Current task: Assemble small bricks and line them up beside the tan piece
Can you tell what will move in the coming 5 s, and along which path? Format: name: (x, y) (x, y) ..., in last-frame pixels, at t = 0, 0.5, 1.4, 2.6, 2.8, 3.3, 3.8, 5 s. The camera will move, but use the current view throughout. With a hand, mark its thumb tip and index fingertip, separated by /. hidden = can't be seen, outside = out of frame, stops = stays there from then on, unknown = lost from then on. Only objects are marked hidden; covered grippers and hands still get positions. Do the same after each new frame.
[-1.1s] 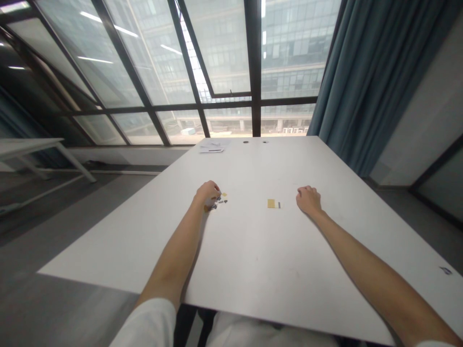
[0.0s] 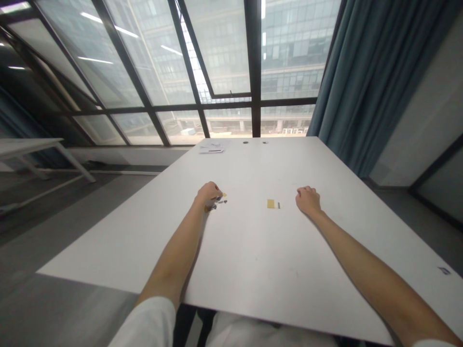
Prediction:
small gray brick: (220, 193) (240, 185) (265, 196) (270, 198) stops
left hand: (220, 197)/(218, 195) (239, 188)/(237, 183) (265, 201)/(263, 194) (270, 205)/(269, 197) (270, 205)/(269, 197) (270, 205)/(270, 197) (271, 205)/(269, 202) (271, 205)/(269, 202)
right hand: (300, 194)/(298, 191) (299, 194)/(298, 191) (292, 189)/(289, 184) (272, 204)/(269, 198) stops

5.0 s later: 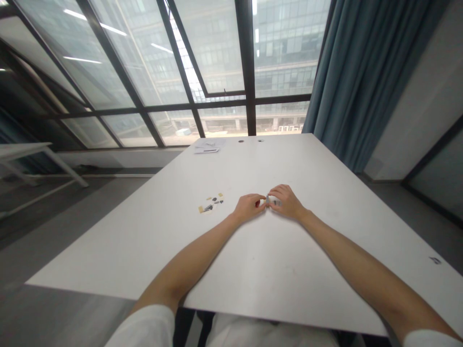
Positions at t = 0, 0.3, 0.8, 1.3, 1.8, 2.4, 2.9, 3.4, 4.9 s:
small gray brick: (268, 198) (268, 198) (268, 198) (269, 198) (282, 192) (282, 203) stops
left hand: (267, 204)/(266, 201) (267, 203)/(266, 199) (267, 203)/(266, 200) (267, 203)/(267, 200) (259, 198)/(263, 196) stops
right hand: (269, 203)/(267, 198) (269, 202)/(269, 198) (270, 202)/(268, 198) (270, 202)/(269, 197) (283, 194)/(283, 190) (284, 206)/(283, 202) (283, 206)/(283, 203) (283, 206)/(282, 202) (289, 191)/(286, 190)

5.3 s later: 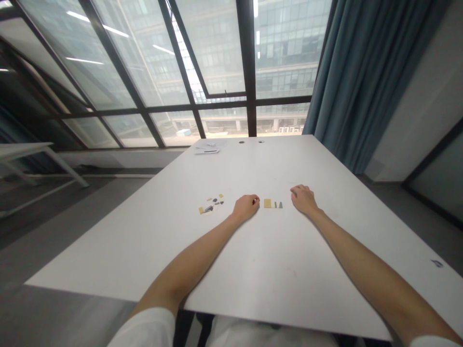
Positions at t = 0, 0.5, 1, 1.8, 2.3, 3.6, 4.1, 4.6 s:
small tan brick: (221, 196) (221, 196) (221, 196) (221, 196) hidden (230, 191) (259, 194) (264, 199)
left hand: (257, 201)/(259, 202) (257, 202)/(259, 201) (257, 202)/(259, 202) (258, 203)/(260, 203) (221, 194)/(219, 192) (229, 191)/(227, 190) (258, 196)/(257, 193) (263, 202)/(263, 197)
right hand: (293, 194)/(291, 191) (294, 194)/(291, 191) (294, 194)/(291, 191) (294, 194)/(291, 191) (294, 194)/(292, 191) (294, 194)/(291, 191) (292, 192)/(289, 190) (272, 203)/(269, 196)

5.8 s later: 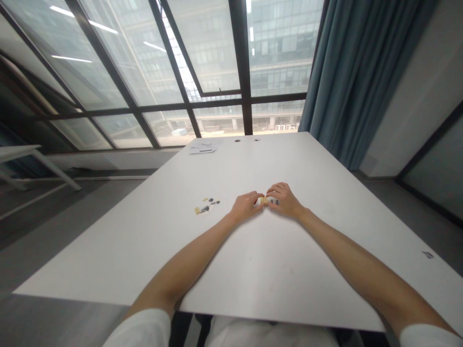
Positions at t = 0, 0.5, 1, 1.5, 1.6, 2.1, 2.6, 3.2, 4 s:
small tan brick: (265, 199) (265, 200) (265, 200) (265, 200) (265, 200) (265, 200) (265, 200) (266, 200) (280, 195)
left hand: (263, 204)/(264, 198) (263, 204)/(263, 199) (263, 204)/(264, 200) (264, 204)/(264, 200) (264, 205)/(264, 200) (264, 205)/(264, 200) (265, 204)/(264, 200) (264, 204)/(264, 199) (256, 198)/(259, 198)
right hand: (267, 203)/(266, 199) (267, 204)/(265, 199) (267, 204)/(265, 200) (268, 204)/(265, 200) (268, 204)/(265, 200) (268, 204)/(266, 200) (268, 204)/(266, 200) (269, 203)/(266, 200) (283, 197)/(281, 195)

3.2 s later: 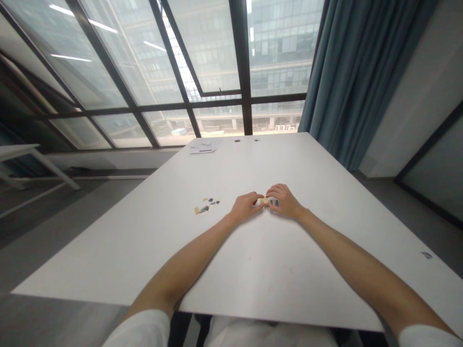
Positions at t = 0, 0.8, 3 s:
small tan brick: (265, 200) (279, 195) (280, 203)
left hand: (264, 204)/(263, 199) (255, 198)/(259, 198) (254, 198)/(257, 198)
right hand: (268, 203)/(265, 200) (282, 197)/(280, 195) unknown

